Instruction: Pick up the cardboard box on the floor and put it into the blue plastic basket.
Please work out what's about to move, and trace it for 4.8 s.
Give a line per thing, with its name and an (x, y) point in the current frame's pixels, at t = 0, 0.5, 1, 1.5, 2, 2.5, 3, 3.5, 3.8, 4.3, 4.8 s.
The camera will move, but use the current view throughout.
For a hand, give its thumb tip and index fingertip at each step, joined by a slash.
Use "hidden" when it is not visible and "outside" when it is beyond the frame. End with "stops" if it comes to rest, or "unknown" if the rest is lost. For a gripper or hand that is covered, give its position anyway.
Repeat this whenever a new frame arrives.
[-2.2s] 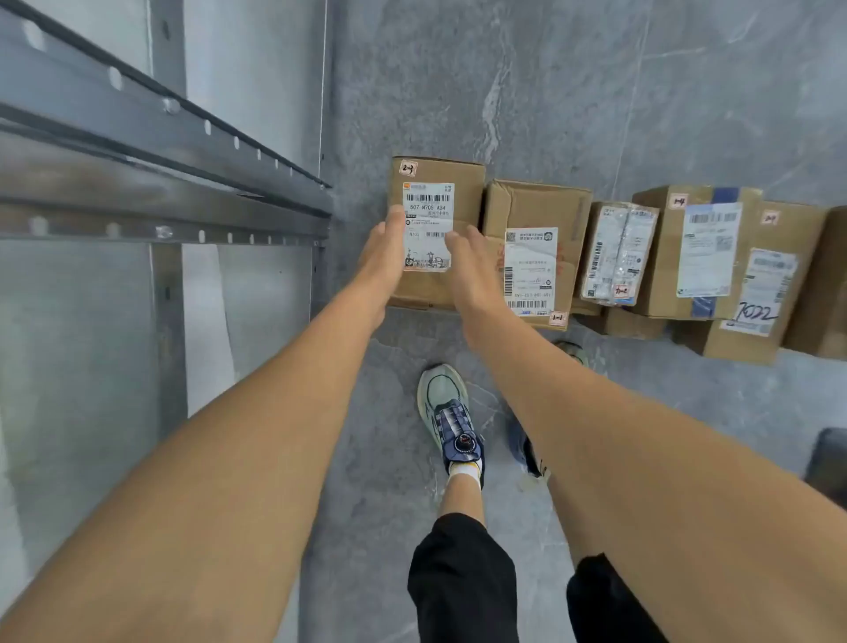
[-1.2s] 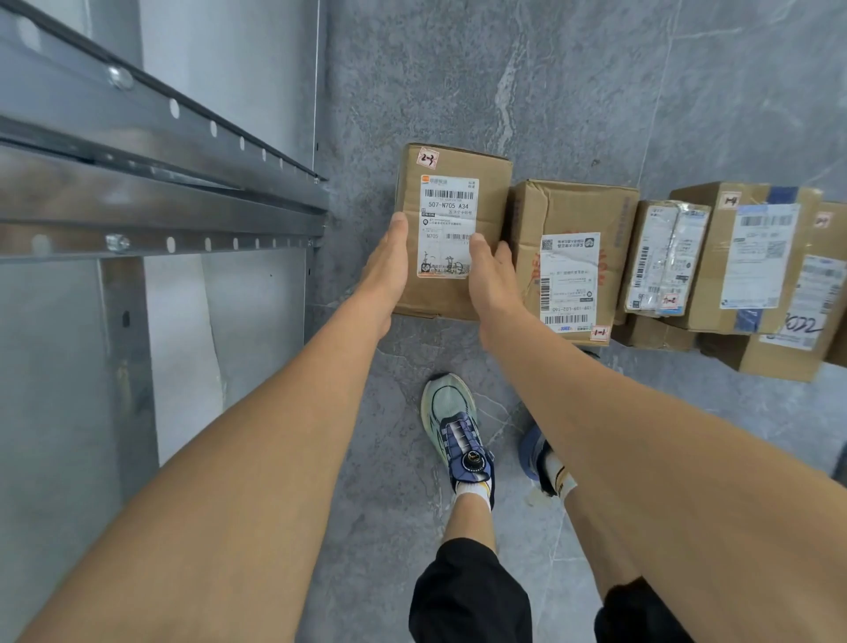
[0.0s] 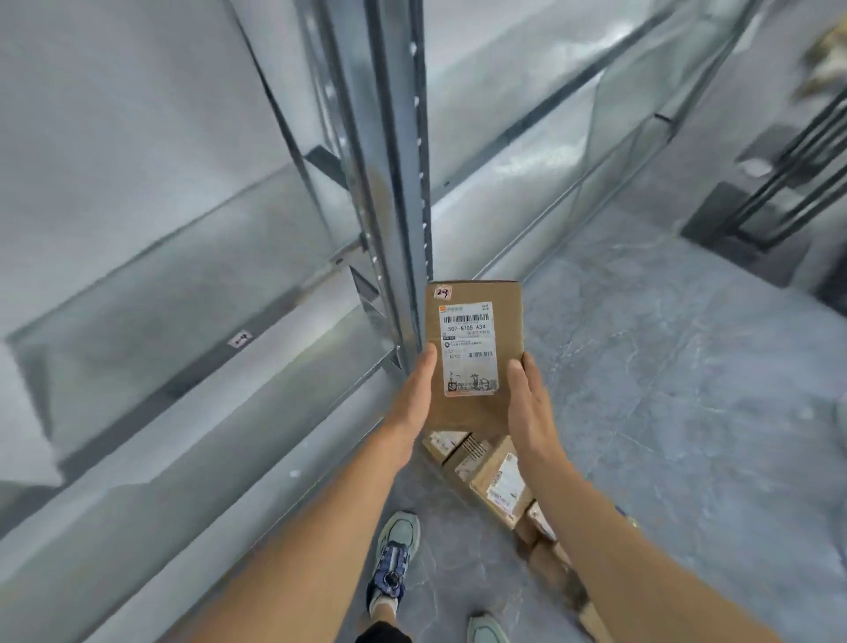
brown cardboard box with orange-logo white label: (474, 355) (338, 347) hidden hidden hidden hidden hidden hidden hidden outside outside
left hand: (436, 338)/(453, 349) (156, 353)/(318, 318) unknown
right hand: (515, 356)/(526, 349) (483, 287)/(476, 237) unknown

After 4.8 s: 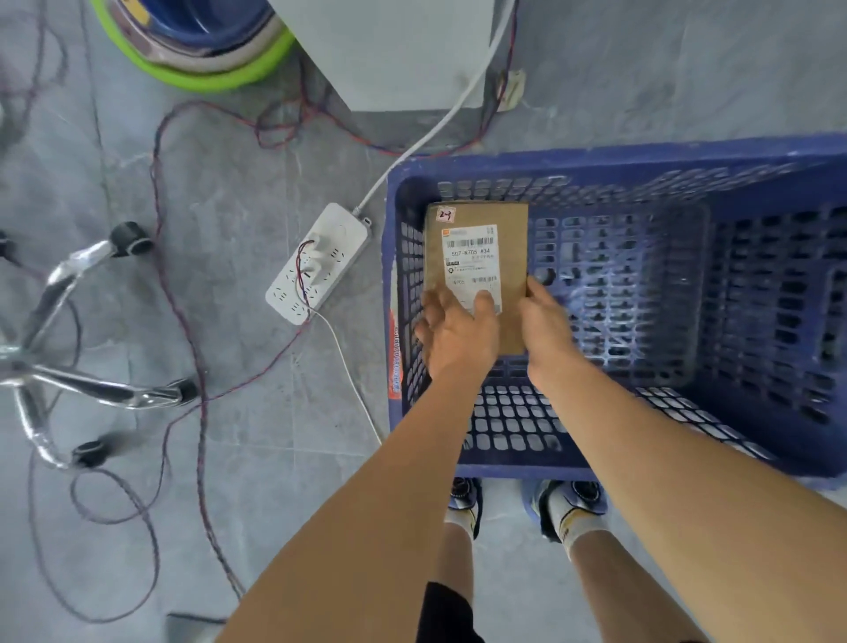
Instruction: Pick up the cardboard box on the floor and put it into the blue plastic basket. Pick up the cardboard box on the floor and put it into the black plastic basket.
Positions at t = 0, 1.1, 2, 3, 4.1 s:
brown cardboard box with orange-logo white label: (478, 277) (536, 267) hidden hidden hidden
left hand: (482, 293)/(442, 285) (817, 51)/(707, 108) unknown
right hand: (510, 307)/(511, 276) outside/(762, 95) unknown

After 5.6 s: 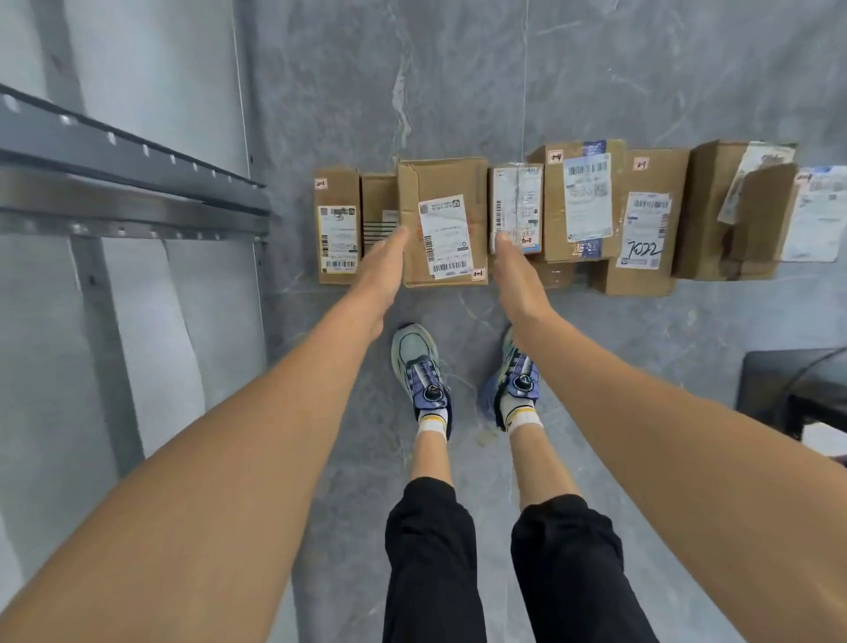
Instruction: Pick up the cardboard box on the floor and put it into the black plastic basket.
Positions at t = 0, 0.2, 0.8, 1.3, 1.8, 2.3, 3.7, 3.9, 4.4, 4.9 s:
wide cardboard box with red print and white label: (443, 221) (443, 221) (431, 230) (424, 228) (382, 29) hidden hidden hidden hidden hidden
left hand: (402, 228)/(398, 238) (411, 221)/(413, 234) (392, 217)/(397, 234) (383, 201)/(395, 220) outside/(323, 15) unknown
right hand: (502, 231)/(501, 237) (496, 235)/(494, 236) (475, 222)/(474, 231) (467, 206)/(444, 218) outside unknown

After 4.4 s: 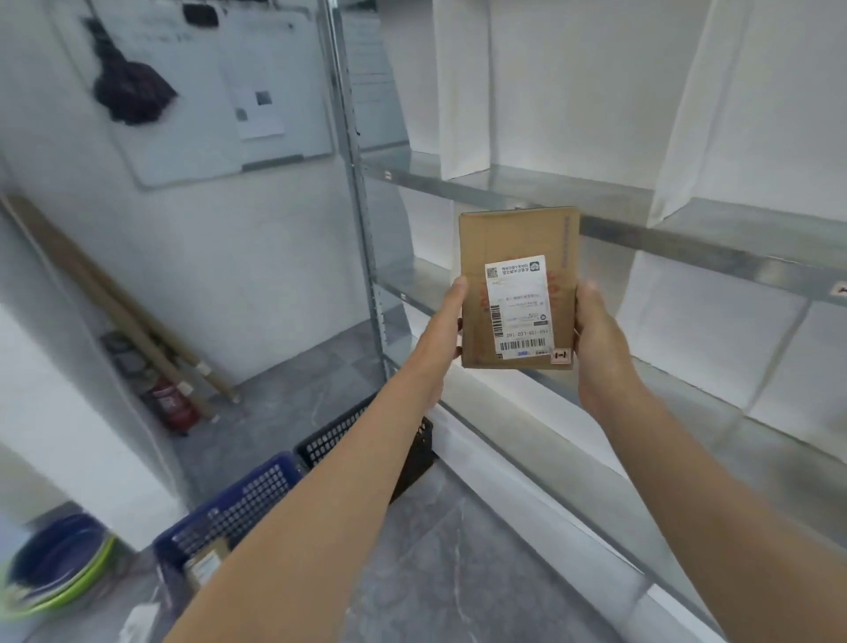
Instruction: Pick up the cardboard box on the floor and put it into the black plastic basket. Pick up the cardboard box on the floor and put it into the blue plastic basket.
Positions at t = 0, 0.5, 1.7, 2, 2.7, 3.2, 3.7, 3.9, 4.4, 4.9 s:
wide cardboard box with red print and white label: (519, 288) (341, 282) (319, 362) (318, 391) (334, 448) (330, 461) (328, 461) (328, 459) (325, 438) (325, 438)
left hand: (465, 277)/(494, 285) (311, 288)/(332, 290) (300, 366)/(310, 381) (303, 396)/(310, 404) (327, 458)/(327, 468) (329, 466)/(325, 480) (332, 461)/(327, 472) (330, 462)/(329, 470) (301, 377)/(302, 391) (289, 248)/(293, 261)
right hand: (590, 288)/(543, 300) (401, 275)/(377, 289) (342, 357)/(335, 369) (342, 386)/(338, 398) (347, 444)/(343, 447) (344, 458)/(339, 463) (344, 460)/(338, 462) (342, 456)/(337, 461) (327, 372)/(331, 376) (318, 247)/(323, 249)

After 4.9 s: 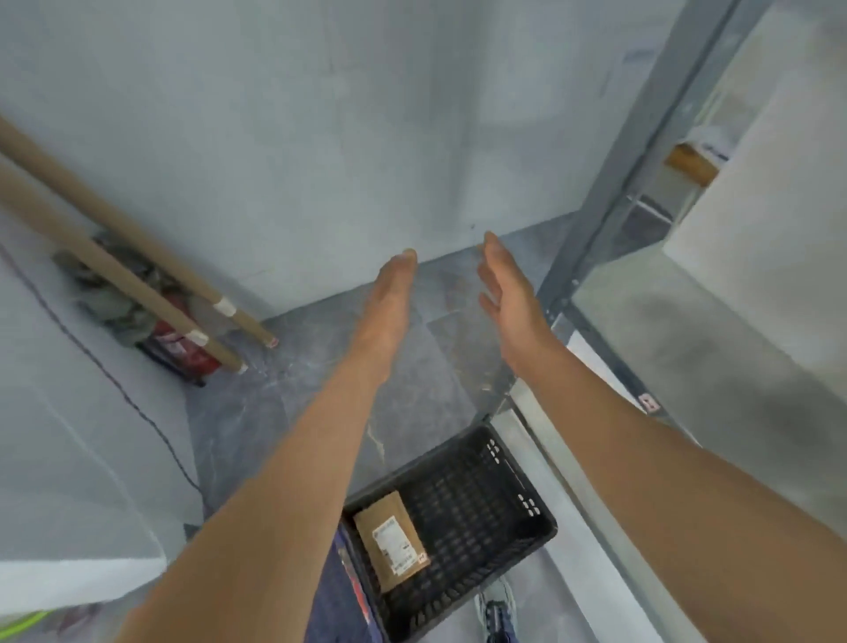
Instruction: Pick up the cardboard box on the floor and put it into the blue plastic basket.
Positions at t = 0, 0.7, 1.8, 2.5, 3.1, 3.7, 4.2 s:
left hand: (412, 246)/(405, 252) outside unknown
right hand: (489, 244)/(489, 234) outside unknown

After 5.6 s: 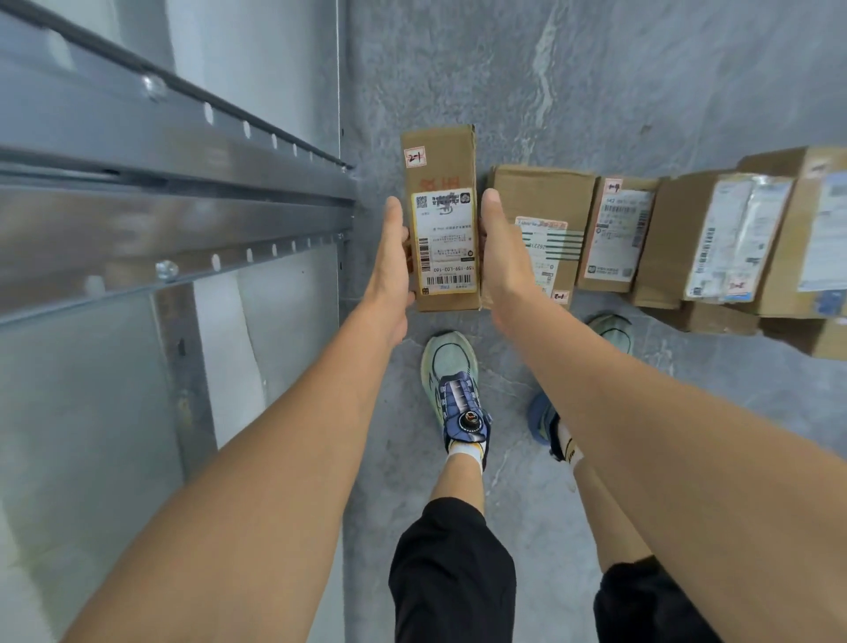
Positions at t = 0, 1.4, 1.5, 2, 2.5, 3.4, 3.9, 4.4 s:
narrow cardboard box with yellow-edged label: (443, 219) hidden hidden hidden hidden hidden outside outside

